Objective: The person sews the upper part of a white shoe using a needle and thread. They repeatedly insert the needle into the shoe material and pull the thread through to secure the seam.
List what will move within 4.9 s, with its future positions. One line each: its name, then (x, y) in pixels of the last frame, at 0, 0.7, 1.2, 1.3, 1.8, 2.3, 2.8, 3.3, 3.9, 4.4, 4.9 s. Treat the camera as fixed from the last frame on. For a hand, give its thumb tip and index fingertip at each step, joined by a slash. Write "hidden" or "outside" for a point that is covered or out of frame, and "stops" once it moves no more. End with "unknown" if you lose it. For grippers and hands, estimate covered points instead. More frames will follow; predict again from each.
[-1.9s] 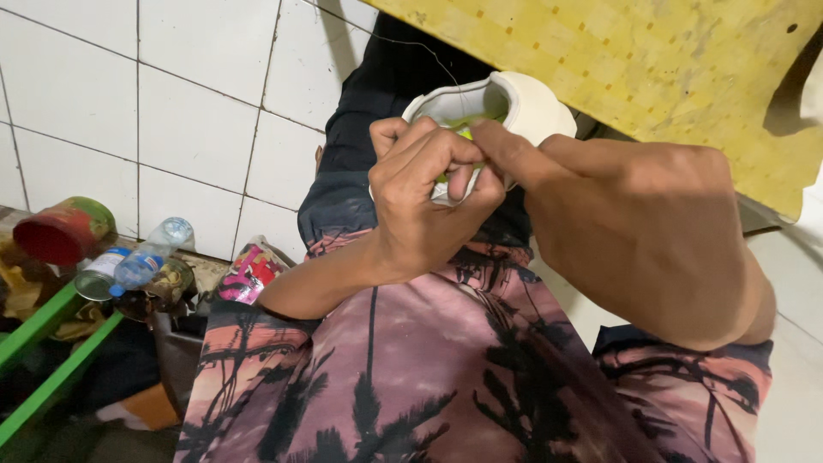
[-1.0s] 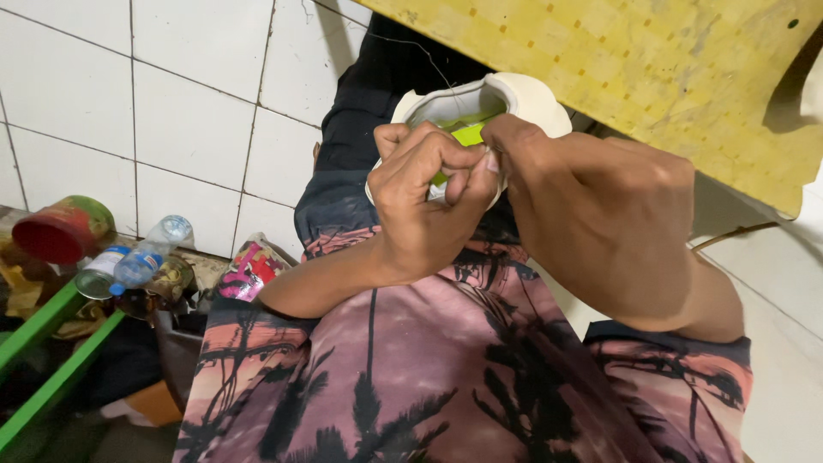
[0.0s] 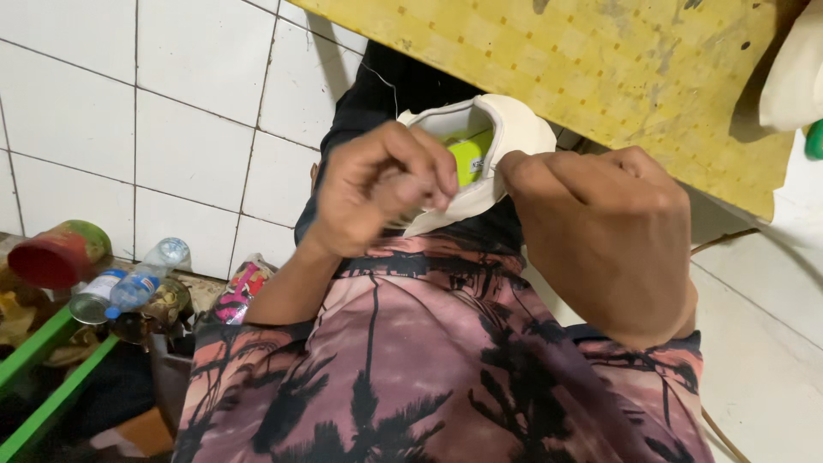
white shoe with green insole: (478, 157) (477, 151) (492, 150) (496, 152) (493, 152) (482, 151) (474, 157) (474, 150) stops
thin white thread: (395, 103) (394, 110) (420, 101) (454, 167) (506, 174) (479, 169) (503, 162) (465, 169) (478, 172) stops
left hand: (428, 181)/(432, 188) (471, 173)/(477, 168) (480, 165)/(477, 171) (487, 169)/(482, 175) (471, 167)/(459, 177) (455, 158)/(448, 169) (344, 121)/(359, 174) (439, 166)/(448, 161) (469, 153)/(454, 173) (463, 167)/(457, 167) (467, 164)/(460, 164)
right hand: (559, 165)/(533, 206) (515, 136)/(531, 200) (546, 219)/(530, 225) (544, 205)/(529, 216) (495, 261)/(511, 216) (507, 239)/(496, 192) (756, 189)/(754, 178) (494, 185)/(489, 178) (505, 190)/(490, 188) (511, 185)/(503, 188) (510, 178)/(500, 185)

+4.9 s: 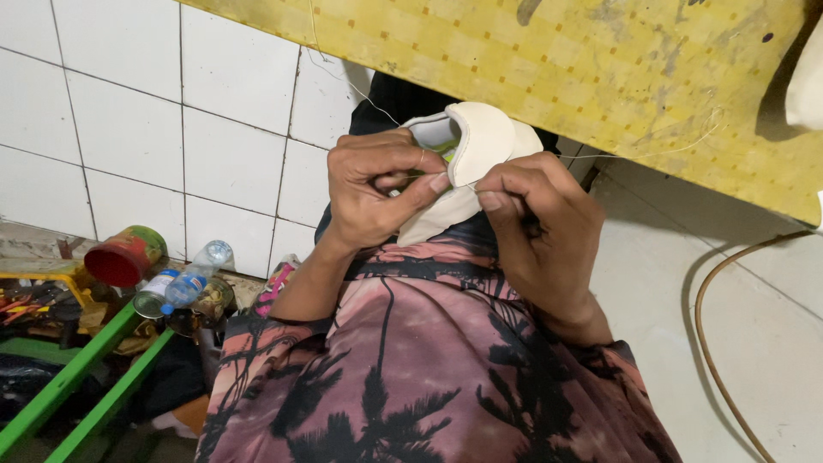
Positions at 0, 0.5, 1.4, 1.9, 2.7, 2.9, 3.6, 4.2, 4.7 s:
white shoe with green insole: (463, 163) (456, 168) (458, 159) (456, 158) (457, 160) (457, 161) (458, 161) (454, 162) (443, 164)
thin white thread: (465, 186) (490, 180) (499, 169) (566, 162) stops
left hand: (452, 179)/(446, 179) (395, 172)/(424, 182) (465, 193)/(450, 190) (461, 188)/(451, 191) (459, 188)/(448, 199) (461, 188)/(450, 199) (465, 190)/(451, 201) (465, 193)/(453, 207) (467, 190)/(454, 208)
right hand: (492, 194)/(486, 199) (524, 183)/(537, 163) (487, 210)/(475, 194) (494, 203)/(469, 194) (497, 204)/(468, 195) (494, 205)/(470, 196) (502, 205)/(472, 197) (509, 206)/(483, 204) (510, 193)/(472, 178)

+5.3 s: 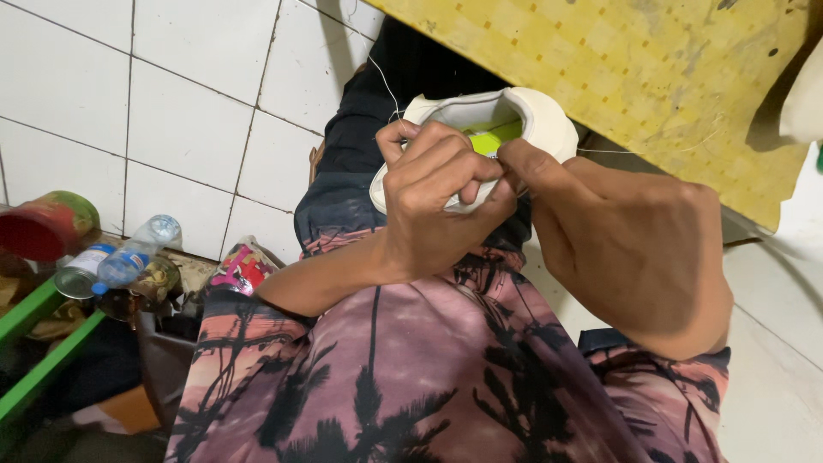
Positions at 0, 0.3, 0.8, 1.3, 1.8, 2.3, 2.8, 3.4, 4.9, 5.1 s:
metal sewing needle: (496, 159) hidden hidden hidden (524, 173) hidden hidden hidden hidden hidden
thin white thread: (597, 152) (597, 152) (597, 152) (597, 152) (597, 152) (419, 83) (400, 88) (419, 84) (498, 151) (445, 139)
left hand: (503, 166)/(490, 199) (497, 164)/(491, 199) (501, 163)/(494, 199) (500, 167)/(494, 196) (502, 169)/(508, 144) (484, 157)/(485, 159) (464, 164)/(470, 169) (480, 150)/(474, 158) (436, 160)/(423, 198) (373, 123)/(387, 179)
right hand: (551, 182)/(511, 157) (545, 171)/(512, 158) (549, 164)/(516, 157) (518, 161)/(528, 178) (539, 184)/(543, 184) (572, 171)/(548, 185) (543, 153)/(506, 179) (527, 216)/(520, 224) (754, 171)/(773, 154) (534, 180)/(540, 160)

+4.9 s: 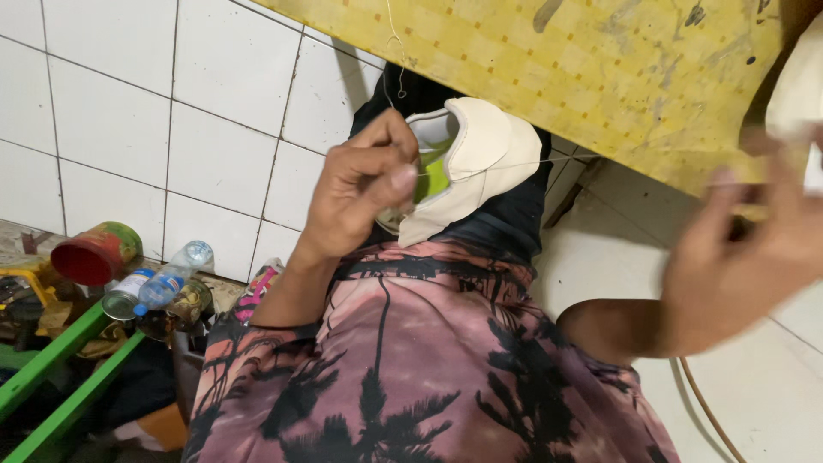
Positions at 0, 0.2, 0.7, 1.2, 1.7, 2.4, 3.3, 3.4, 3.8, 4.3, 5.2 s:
white shoe with green insole: (463, 162) (463, 162) (465, 159) (468, 160) (466, 161) (467, 158) (459, 152) (458, 152) (459, 151) (460, 151) (450, 151)
thin white thread: (486, 168) (428, 161) (420, 151) (461, 187) (461, 185) (499, 169) (496, 166) (495, 166) (495, 167) (500, 165) (546, 153)
left hand: (416, 180)/(410, 215) (359, 151)/(375, 199) (445, 187)/(442, 172) (455, 185)/(447, 187) (453, 184)/(446, 184) (458, 204)/(439, 189) (460, 183)/(449, 186) (460, 182)/(449, 186) (461, 182)/(449, 187) (464, 181)/(451, 186) (438, 190)/(425, 211)
right hand: (736, 175)/(754, 158) (511, 193)/(516, 175) (485, 193)/(478, 187) (492, 193)/(477, 198) (487, 187)/(480, 191) (558, 224)/(535, 186) (497, 203)/(473, 191) (496, 202)/(471, 189) (504, 203)/(472, 189) (504, 200)/(470, 188) (529, 187)/(428, 152)

